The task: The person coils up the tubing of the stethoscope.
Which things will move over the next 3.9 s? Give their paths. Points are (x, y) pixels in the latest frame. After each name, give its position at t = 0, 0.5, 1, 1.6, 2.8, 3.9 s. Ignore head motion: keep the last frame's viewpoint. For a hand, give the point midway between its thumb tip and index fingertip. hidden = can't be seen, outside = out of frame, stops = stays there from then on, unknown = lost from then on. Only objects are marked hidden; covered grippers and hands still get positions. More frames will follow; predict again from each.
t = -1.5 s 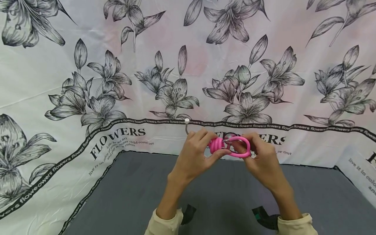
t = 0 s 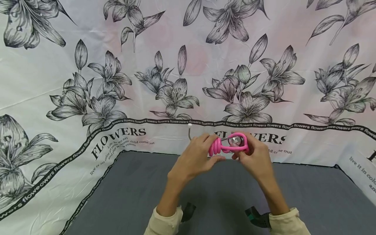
pink stethoscope: (222, 145) (226, 147) (228, 147) (228, 145) (228, 148) (223, 193)
left hand: (224, 148) (225, 145) (226, 145) (227, 146) (228, 150) (224, 192)
right hand: (234, 141) (235, 144) (236, 144) (239, 141) (241, 143) (239, 198)

